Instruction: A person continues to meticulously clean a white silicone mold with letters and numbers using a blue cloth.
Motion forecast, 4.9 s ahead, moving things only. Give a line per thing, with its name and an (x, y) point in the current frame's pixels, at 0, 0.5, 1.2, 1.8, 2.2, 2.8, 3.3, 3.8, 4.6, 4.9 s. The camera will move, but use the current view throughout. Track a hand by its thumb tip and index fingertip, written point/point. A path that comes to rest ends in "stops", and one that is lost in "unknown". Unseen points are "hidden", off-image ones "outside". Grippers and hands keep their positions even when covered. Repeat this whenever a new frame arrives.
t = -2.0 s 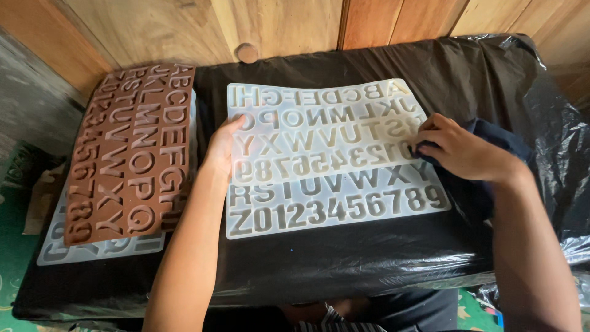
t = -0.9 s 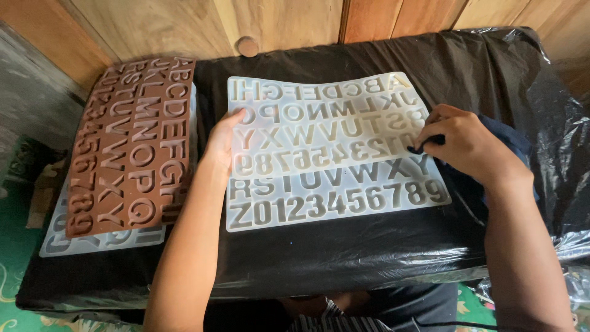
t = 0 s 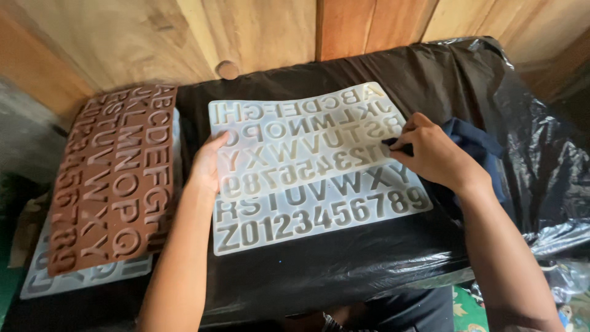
dark blue cloth: (468, 157) (473, 157) (449, 164) (462, 164) (470, 155) (448, 164) (444, 162) (450, 167) (463, 164) (474, 166)
right hand: (392, 156)/(395, 148) (393, 167)/(395, 150) (403, 125)/(404, 116) (410, 127)/(413, 113) (401, 143)/(400, 128) (401, 144)/(414, 110) (400, 127)/(417, 111) (396, 140)/(399, 139) (404, 133)/(418, 114) (421, 123)/(424, 107)

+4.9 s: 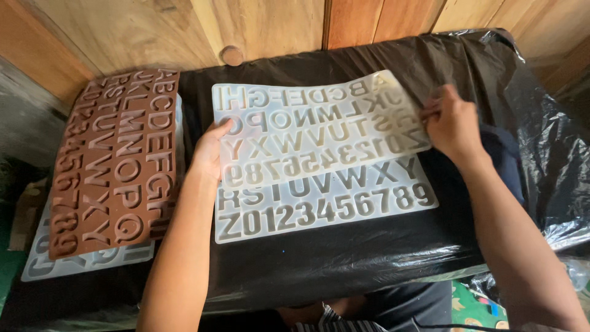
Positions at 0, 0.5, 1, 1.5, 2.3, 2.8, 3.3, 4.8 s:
dark blue cloth: (481, 161) (478, 158) (462, 171) (465, 173) (472, 170) (466, 171) (461, 171) (461, 167)
right hand: (429, 116)/(432, 100) (401, 129)/(403, 116) (416, 160)/(404, 138) (428, 154)/(417, 149) (452, 121)/(428, 130) (412, 140)/(408, 138) (410, 150)/(403, 140) (408, 147)/(405, 137)

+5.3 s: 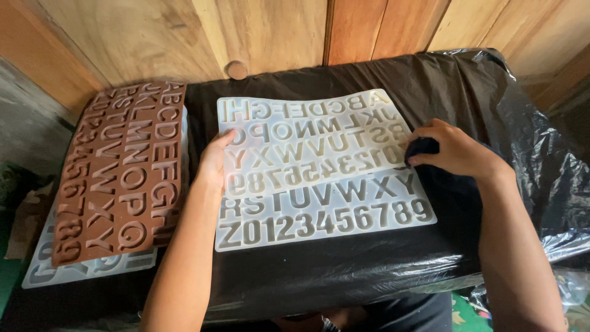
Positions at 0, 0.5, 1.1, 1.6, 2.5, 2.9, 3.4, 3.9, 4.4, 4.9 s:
white silicone alphabet mold: (313, 143) (312, 141) (316, 139) (323, 137) (102, 163) (103, 173) (27, 102) (71, 144) (94, 166) (105, 171)
dark blue cloth: (461, 179) (465, 179) (484, 174) (500, 169) (462, 168) (450, 168) (454, 170) (450, 170) (447, 173) (450, 177)
left hand: (235, 132)/(237, 128) (235, 132)/(238, 129) (237, 132)/(238, 128) (244, 127)/(242, 116) (53, 218)/(32, 223) (35, 226)/(53, 207) outside unknown
right hand: (413, 163)/(405, 144) (412, 160)/(410, 144) (413, 153)/(421, 147) (454, 114)/(461, 115) unknown

